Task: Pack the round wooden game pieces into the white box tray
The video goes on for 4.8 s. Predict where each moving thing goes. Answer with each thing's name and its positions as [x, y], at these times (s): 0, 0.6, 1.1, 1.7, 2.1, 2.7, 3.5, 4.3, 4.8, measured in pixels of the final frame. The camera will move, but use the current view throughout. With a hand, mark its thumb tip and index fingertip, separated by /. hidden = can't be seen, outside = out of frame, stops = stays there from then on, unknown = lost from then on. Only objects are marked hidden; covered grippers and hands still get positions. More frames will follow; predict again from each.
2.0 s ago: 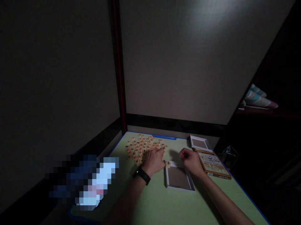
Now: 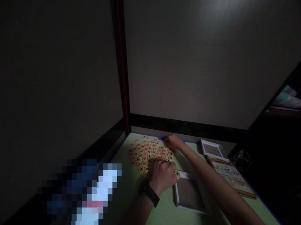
round wooden game piece: hidden hidden hidden hidden [179, 157] [173, 158] [174, 161] [175, 162] [178, 167]
left hand: [169, 172]/[172, 171] [169, 172]/[172, 171] [170, 172]/[173, 172] [168, 163]/[172, 162] [183, 164]/[182, 155] [178, 162]/[177, 156] [177, 166]/[177, 160] [177, 167]/[177, 160] [179, 171]/[182, 167]
right hand: [168, 143]/[164, 145] [170, 143]/[165, 143] [167, 149]/[163, 148] [167, 143]/[164, 142] [183, 161]/[179, 156] [188, 176]/[181, 173] [186, 178]/[181, 178] [185, 177]/[180, 172] [186, 175]/[177, 168]

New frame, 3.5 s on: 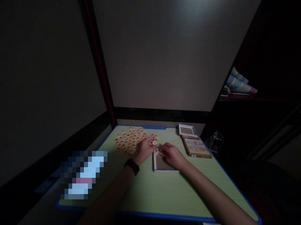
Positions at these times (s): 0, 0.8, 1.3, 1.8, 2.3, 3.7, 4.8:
round wooden game piece: [154, 142] [155, 143] [157, 146] [159, 147] [156, 151] stops
left hand: [157, 146]/[157, 141] [157, 146]/[157, 141] [158, 149]/[161, 146] [160, 150]/[161, 145] [157, 155]/[160, 150] stops
right hand: [165, 154]/[160, 155] [164, 153]/[159, 150] [163, 151]/[157, 147] [165, 151]/[159, 148] [163, 154]/[159, 152] stops

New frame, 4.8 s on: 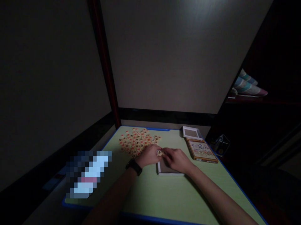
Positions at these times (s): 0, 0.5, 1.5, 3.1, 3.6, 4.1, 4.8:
round wooden game piece: hidden hidden hidden [157, 135] [167, 147] [166, 153] [161, 161]
left hand: [159, 156]/[163, 153] [162, 153]/[162, 150] [152, 144]/[154, 143] [158, 138]/[160, 139] [168, 148]/[168, 149] [168, 155]/[166, 150] [155, 148]/[159, 149]
right hand: [166, 156]/[161, 153] [170, 147]/[167, 145] [143, 133]/[141, 134] [157, 142]/[155, 138] [170, 154]/[166, 149] [172, 156]/[169, 152] [164, 165]/[163, 162]

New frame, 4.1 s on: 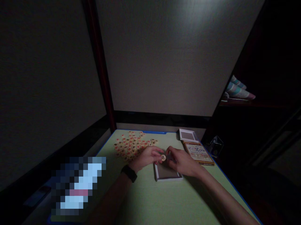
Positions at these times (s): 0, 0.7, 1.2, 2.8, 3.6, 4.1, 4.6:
round wooden game piece: [163, 157] [159, 165] stops
left hand: [166, 160]/[164, 154] [153, 152]/[156, 153] [154, 155]/[157, 159] [154, 154]/[157, 157] [155, 154]/[157, 158] [154, 151]/[155, 156] [152, 153]/[152, 155]
right hand: [170, 161]/[167, 156] [162, 170]/[161, 167] [159, 167]/[162, 166] [158, 166]/[155, 165] [160, 166]/[156, 163] [166, 158]/[163, 155] [161, 141]/[157, 140]

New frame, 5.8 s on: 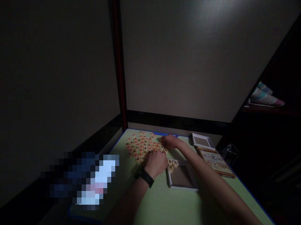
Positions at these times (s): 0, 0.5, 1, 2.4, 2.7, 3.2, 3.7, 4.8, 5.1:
round wooden game piece: [163, 142] [167, 142] [180, 172] [177, 170] stops
round wooden game piece: hidden hidden hidden hidden hidden [162, 141] [170, 141] [178, 164] [177, 164]
right hand: [167, 147]/[163, 145] [171, 145]/[166, 145] [185, 177]/[182, 176] [178, 171]/[178, 172] [184, 162]/[181, 163] [164, 143]/[161, 143] [172, 143]/[167, 143] [182, 173]/[175, 171] [181, 172]/[175, 170]

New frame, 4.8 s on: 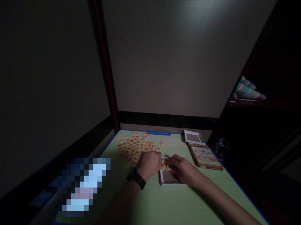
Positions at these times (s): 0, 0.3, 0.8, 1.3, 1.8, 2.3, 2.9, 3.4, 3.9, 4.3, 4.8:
round wooden game piece: hidden hidden hidden hidden hidden hidden [155, 147] [143, 136] [129, 130] stops
left hand: [160, 157]/[159, 160] [160, 157]/[159, 160] [160, 157]/[159, 160] [145, 146]/[147, 145] [154, 153]/[153, 151] [156, 155]/[155, 152] [155, 152]/[156, 151] [144, 138]/[145, 137] [128, 130]/[130, 131] [127, 130]/[127, 130] [130, 131]/[127, 129]
right hand: [174, 170]/[167, 168] [173, 169]/[167, 168] [172, 169]/[168, 168] [180, 162]/[174, 160] [182, 157]/[174, 156] [182, 157]/[175, 157] [180, 155]/[174, 156] [160, 143]/[153, 144] [147, 144]/[142, 146] [142, 146]/[137, 147] [140, 149]/[137, 149]

